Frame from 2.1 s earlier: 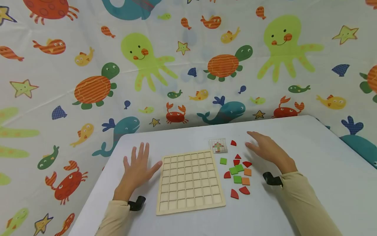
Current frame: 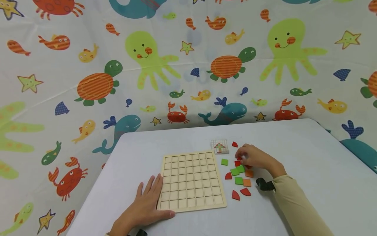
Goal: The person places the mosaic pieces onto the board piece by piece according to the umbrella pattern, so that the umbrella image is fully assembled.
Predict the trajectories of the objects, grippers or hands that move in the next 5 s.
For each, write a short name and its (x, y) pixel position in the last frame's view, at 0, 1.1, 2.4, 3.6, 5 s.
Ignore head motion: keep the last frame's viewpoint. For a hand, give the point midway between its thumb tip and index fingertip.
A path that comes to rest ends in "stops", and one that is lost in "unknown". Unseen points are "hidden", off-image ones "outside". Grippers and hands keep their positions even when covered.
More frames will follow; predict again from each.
red triangle mosaic piece: (239, 158) (244, 160) (213, 150) (190, 165) (190, 164)
right hand: (235, 163) (243, 161) (209, 150) (186, 164) (198, 152)

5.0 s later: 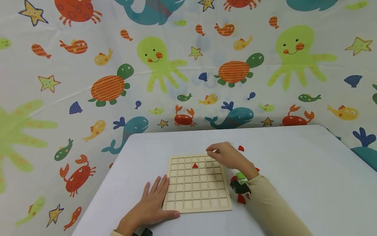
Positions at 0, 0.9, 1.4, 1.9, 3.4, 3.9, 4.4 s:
red quarter-circle mosaic piece: (241, 148) (241, 148) (241, 148) (241, 147) (232, 138) (210, 144) (195, 151)
right hand: (204, 154) (233, 142) (240, 148) (240, 151) (229, 136) (207, 142) (192, 149)

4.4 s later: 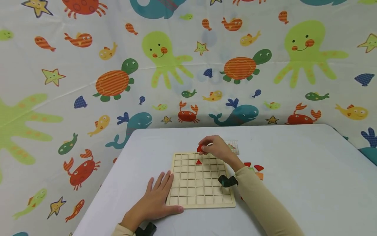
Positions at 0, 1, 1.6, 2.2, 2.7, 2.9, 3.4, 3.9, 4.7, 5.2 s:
red quarter-circle mosaic piece: (200, 149) (192, 166) (192, 170) stops
green square mosaic piece: (235, 163) (235, 163) (235, 163) (235, 163) (235, 163) (235, 163) (235, 163) (234, 162) (233, 160) (226, 157)
right hand: (197, 147) (189, 164) (189, 168) (190, 167) (205, 156) (213, 153) (229, 156) (231, 166) (230, 162) (223, 155)

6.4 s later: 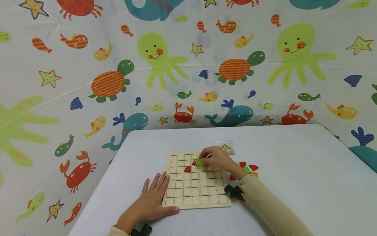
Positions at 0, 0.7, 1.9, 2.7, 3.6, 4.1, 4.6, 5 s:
red quarter-circle mosaic piece: (243, 165) (243, 165) (243, 165) (243, 165) (240, 164) (239, 158) (232, 148) (223, 149)
right hand: (197, 161) (192, 166) (195, 163) (227, 160) (240, 165) (235, 160) (227, 147) (220, 149)

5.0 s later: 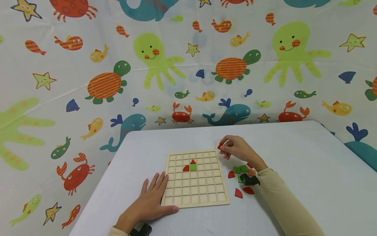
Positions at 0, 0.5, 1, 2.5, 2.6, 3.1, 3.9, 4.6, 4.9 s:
red quarter-circle mosaic piece: (221, 147) (210, 154) (203, 164) (200, 167) stops
right hand: (218, 147) (206, 155) (200, 164) (196, 166) (197, 165) (215, 159) (225, 172) (227, 176) (228, 175)

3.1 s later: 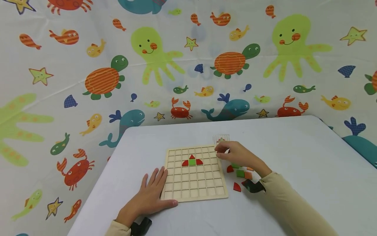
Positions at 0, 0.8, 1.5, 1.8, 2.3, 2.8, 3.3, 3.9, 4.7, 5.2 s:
red quarter-circle mosaic piece: (230, 169) (230, 169) (229, 168) (231, 166) (232, 166) (227, 160) (211, 159) (191, 163) (177, 170) (176, 172)
right hand: (213, 154) (223, 167) (226, 171) (226, 170) (229, 169) (224, 163) (208, 162) (188, 165) (173, 173) (173, 174)

